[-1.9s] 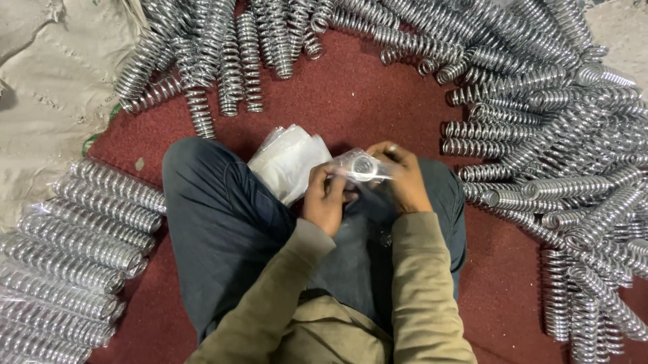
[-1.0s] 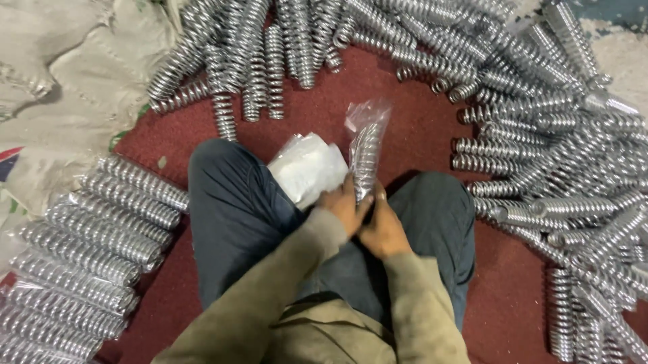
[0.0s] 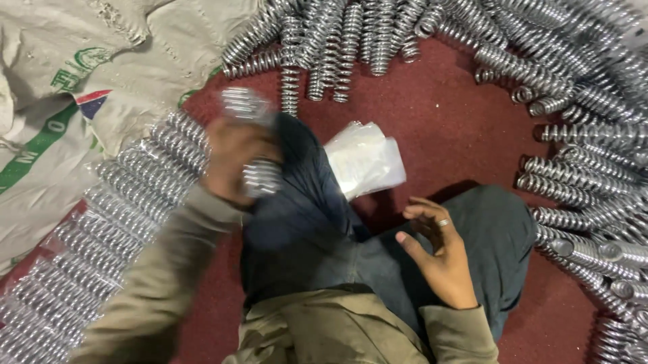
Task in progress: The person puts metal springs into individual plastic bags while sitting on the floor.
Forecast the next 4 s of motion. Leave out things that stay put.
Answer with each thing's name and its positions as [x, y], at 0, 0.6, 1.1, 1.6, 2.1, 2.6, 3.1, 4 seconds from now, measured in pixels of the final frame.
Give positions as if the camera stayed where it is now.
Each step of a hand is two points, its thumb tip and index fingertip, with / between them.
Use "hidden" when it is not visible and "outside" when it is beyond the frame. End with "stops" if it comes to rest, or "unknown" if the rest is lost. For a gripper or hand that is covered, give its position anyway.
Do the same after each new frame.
chrome coil spring: [250, 145] [205, 161] [196, 200] [152, 243] [155, 226] stops
clear plastic bag: [250, 145] [204, 161] [196, 199] [152, 243] [155, 226] stops
chrome coil spring: [383, 36] [383, 36] [383, 36] [371, 27] [442, 146] [429, 165] [427, 173] [427, 173]
clear plastic bag: hidden hidden hidden hidden [363, 144] [398, 115] [420, 272] [424, 173]
row of bagged springs: [111, 227] [132, 220] [129, 254] [82, 267] [108, 257] stops
left hand: [272, 176]/[279, 154] [232, 165]/[220, 148] [206, 212]/[203, 189] [171, 255]/[165, 228] [360, 145]/[350, 122] [379, 105]/[378, 104] [416, 226]/[419, 222] [391, 181]/[399, 157]
right hand: [398, 234]/[410, 210] [378, 228]/[380, 210] [389, 194]/[390, 176] [356, 70]/[379, 60] [406, 153]/[422, 136] [402, 159]/[450, 123] [446, 220]/[443, 224] [424, 182]/[431, 172]

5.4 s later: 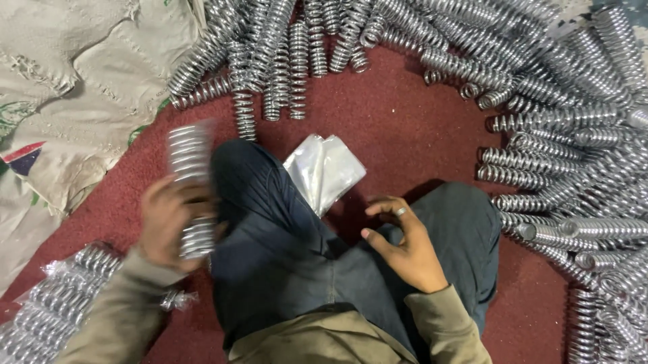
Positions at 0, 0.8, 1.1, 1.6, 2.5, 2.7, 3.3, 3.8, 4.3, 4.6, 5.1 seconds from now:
chrome coil spring: [192, 192] [142, 248] stops
clear plastic bag: [192, 187] [142, 248] stops
chrome coil spring: [298, 71] [328, 92] [399, 145] [395, 184] [416, 222] [422, 214] [376, 170] [390, 167] [406, 255] [380, 243] [378, 246]
clear plastic bag: hidden hidden [334, 155] [386, 193] [415, 268] [404, 241] [358, 169] [389, 158] [409, 256] [381, 243] [378, 247]
left hand: [232, 246]/[221, 213] [273, 185]/[263, 170] [327, 154]/[318, 140] [371, 171]/[373, 174] [443, 232]/[447, 231] [425, 197]/[422, 201] [353, 183]/[354, 165] [393, 192]/[373, 167] [417, 248]/[420, 239] [423, 266]/[409, 256] [412, 269]/[412, 254]
right hand: [363, 230]/[369, 209] [336, 103]/[337, 111] [396, 149]/[406, 132] [409, 167]/[421, 154] [460, 256]/[452, 260] [445, 216]/[438, 223] [383, 179]/[390, 179] [376, 216]/[396, 179] [432, 246]/[425, 242] [419, 255]/[399, 208] [416, 257]/[391, 209]

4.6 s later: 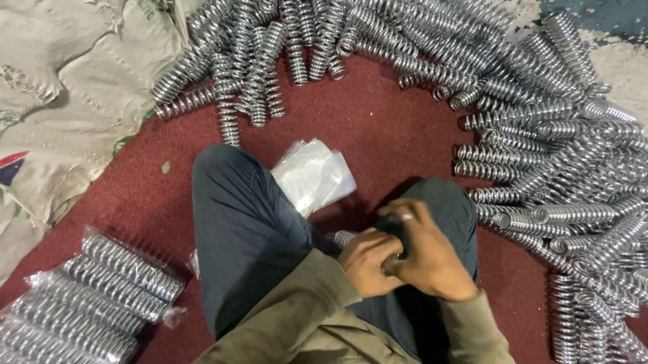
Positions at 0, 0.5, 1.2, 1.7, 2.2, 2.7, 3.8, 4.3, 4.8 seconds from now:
chrome coil spring: [362, 246] [361, 249] [126, 253] [148, 235] stops
clear plastic bag: [362, 246] [360, 249] [122, 249] [148, 235] stops
chrome coil spring: [261, 67] [261, 67] [261, 67] [257, 80] [369, 176] [381, 174] [392, 197] stops
clear plastic bag: hidden hidden hidden hidden [312, 163] [314, 155] [406, 251] [407, 297] [380, 259]
left hand: [406, 266]/[392, 258] [396, 270]/[395, 255] [196, 296]/[173, 260] [186, 252]/[178, 242] [307, 152]/[295, 132] [302, 139]/[290, 122] [384, 220]/[396, 221] [417, 263]/[418, 249] [372, 202]/[374, 209]
right hand: [401, 256]/[379, 212] [398, 258]/[372, 213] [325, 223]/[323, 214] [256, 107]/[240, 102] [361, 177]/[385, 156] [367, 178]/[386, 164] [443, 199]/[431, 207] [434, 251]/[426, 260] [408, 215]/[403, 216]

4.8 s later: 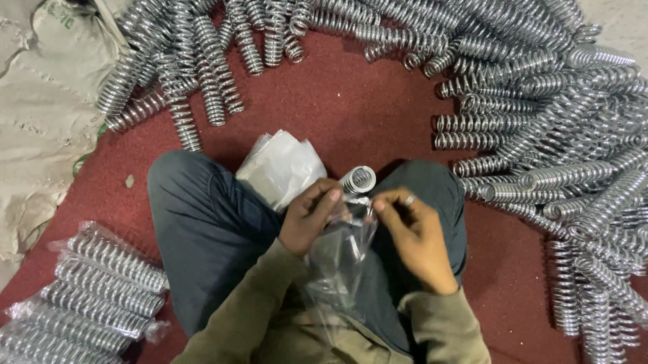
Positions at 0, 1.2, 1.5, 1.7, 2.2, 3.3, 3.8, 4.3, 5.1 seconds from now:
chrome coil spring: [356, 182] [346, 194] [350, 215] [348, 219] [101, 307] [97, 294] stops
clear plastic bag: [339, 253] [344, 191] [348, 215] [346, 219] [95, 303] [97, 294] stops
chrome coil spring: [220, 66] [220, 66] [220, 66] [220, 66] [220, 66] [341, 151] [351, 161] stops
clear plastic bag: hidden hidden hidden hidden hidden [286, 136] [295, 230] [338, 250] [351, 164]
left hand: [337, 191]/[342, 198] [360, 205]/[355, 171] [384, 222]/[382, 211] [364, 234]/[358, 220] [173, 338]/[141, 301] [274, 129]/[274, 127] [309, 190]/[315, 190] [342, 227]/[352, 218] [329, 172]/[326, 163]
right hand: [375, 201]/[371, 202] [358, 198]/[351, 196] [383, 219]/[375, 198] [355, 222]/[342, 195] [279, 238]/[269, 216] [336, 144]/[352, 133] [368, 165]/[364, 168] [384, 208]/[379, 218] [357, 161]/[357, 160]

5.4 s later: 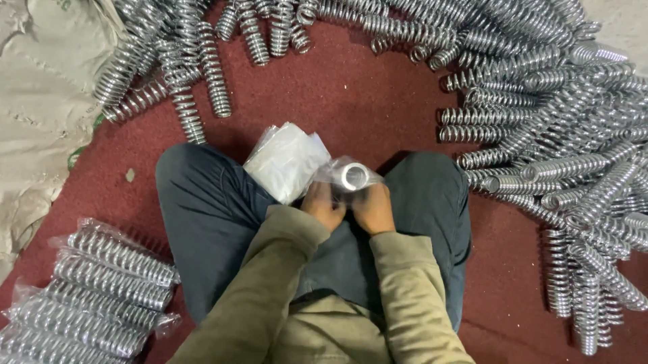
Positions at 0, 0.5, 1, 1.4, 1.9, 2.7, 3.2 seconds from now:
chrome coil spring: [352, 179] [352, 178] [348, 202] [101, 256] [103, 270] [105, 297] [105, 297]
clear plastic bag: [346, 180] [352, 175] [347, 203] [91, 254] [96, 270] [105, 297] [105, 297]
chrome coil spring: [183, 99] [183, 99] [183, 99] [183, 99] [186, 111] [345, 152] [347, 168]
clear plastic bag: hidden hidden hidden hidden hidden [273, 128] [352, 268]
left hand: [339, 195]/[332, 173] [362, 203]/[353, 177] [361, 209]/[369, 182] [178, 284]/[154, 253] [198, 117]/[171, 109] [258, 132]/[256, 116] [342, 221]/[342, 215]
right hand: [353, 190]/[351, 172] [369, 187]/[365, 187] [361, 199]/[357, 167] [334, 224]/[334, 202] [320, 227]/[316, 208] [319, 158]/[332, 139] [376, 202]/[378, 203]

